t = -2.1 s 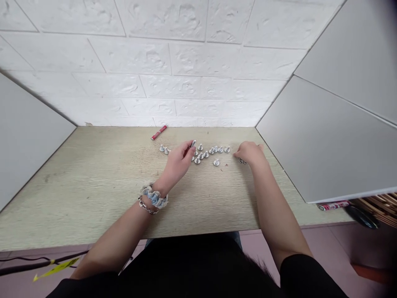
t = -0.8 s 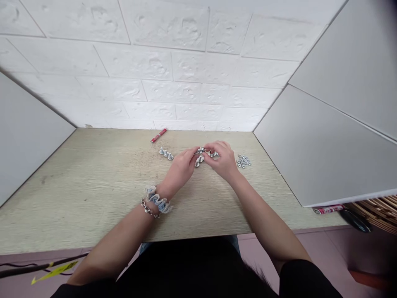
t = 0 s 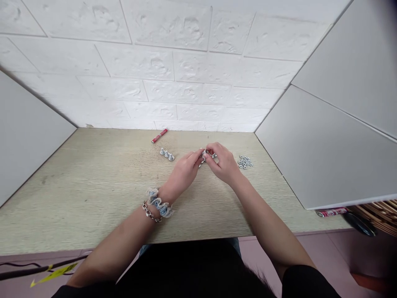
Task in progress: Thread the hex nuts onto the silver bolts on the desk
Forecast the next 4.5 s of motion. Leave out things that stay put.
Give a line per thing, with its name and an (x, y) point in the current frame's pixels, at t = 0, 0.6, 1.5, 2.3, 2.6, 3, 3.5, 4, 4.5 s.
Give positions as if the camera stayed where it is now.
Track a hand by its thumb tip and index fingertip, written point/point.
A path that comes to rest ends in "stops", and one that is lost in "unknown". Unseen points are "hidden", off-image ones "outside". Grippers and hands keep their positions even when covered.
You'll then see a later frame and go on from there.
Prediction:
left hand: (202, 159)/(206, 150) (203, 160)/(207, 154) (201, 158)/(204, 151) (200, 161)/(204, 154) (199, 159)/(203, 152) (199, 160)/(203, 152) (194, 151)/(199, 163) (196, 152)/(193, 165) (196, 152)/(193, 165)
right hand: (206, 155)/(204, 154) (201, 156)/(215, 164) (208, 154)/(209, 160) (203, 156)/(204, 160) (204, 158)/(200, 152) (204, 158)/(198, 154) (205, 157)/(198, 154) (204, 157)/(204, 162) (203, 158)/(203, 162)

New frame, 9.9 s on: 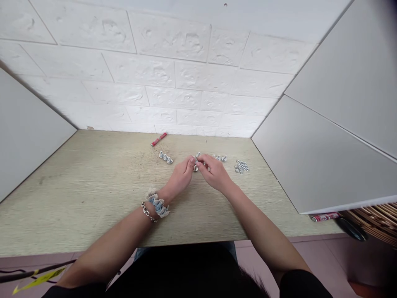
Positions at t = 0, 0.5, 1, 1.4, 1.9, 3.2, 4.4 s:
silver bolt: (196, 161) (196, 161) (197, 161) (179, 152) (160, 142) (156, 152) (154, 153)
silver hex nut: (195, 161) (196, 161) (196, 161) hidden hidden (156, 154) (154, 154)
silver bolt: (195, 169) (195, 169) (195, 169) (195, 169) (195, 169) (196, 167) (196, 160)
left hand: (195, 158)/(194, 171) (195, 159)/(196, 168) (195, 159)/(195, 169) (200, 168)/(204, 159) (165, 143)/(164, 142) (153, 146)/(156, 148) (198, 163)/(199, 158)
right hand: (198, 164)/(198, 168) (198, 164)/(198, 168) (198, 164)/(199, 170) (200, 163)/(200, 168) (198, 165)/(198, 170) (198, 166)/(195, 164) (202, 160)/(198, 159)

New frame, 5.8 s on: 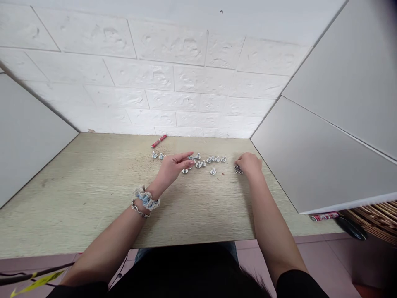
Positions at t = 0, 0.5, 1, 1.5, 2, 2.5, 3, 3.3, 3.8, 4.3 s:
silver hex nut: hidden (207, 155) (201, 158) (201, 159) stops
right hand: (239, 163)/(240, 164) (209, 155)/(208, 152) (202, 161)/(198, 157) stops

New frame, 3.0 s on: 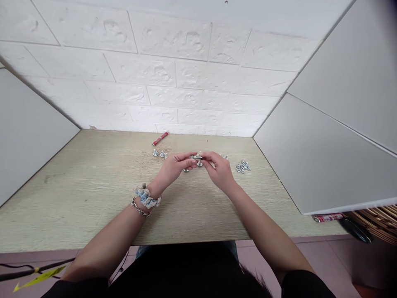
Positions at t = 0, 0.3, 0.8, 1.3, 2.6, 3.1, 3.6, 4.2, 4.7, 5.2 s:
right hand: (203, 161)/(199, 157) (203, 161)/(198, 157) (204, 162)/(198, 158) (202, 162)/(199, 158) (201, 163)/(202, 161) (201, 163)/(202, 159) (201, 162)/(207, 167) (208, 161)/(206, 173) (205, 162)/(205, 163) (204, 159)/(201, 162)

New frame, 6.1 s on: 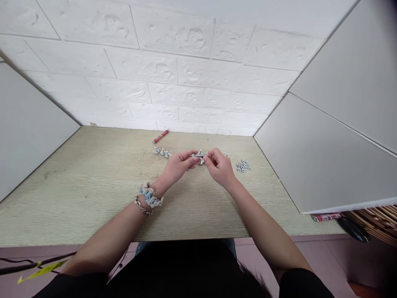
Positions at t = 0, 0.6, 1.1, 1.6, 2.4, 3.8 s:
right hand: (204, 158)/(207, 162) (205, 157)/(203, 161) (208, 155)/(211, 168) (203, 162)/(200, 157) (203, 158)/(203, 166) (202, 160)/(201, 160)

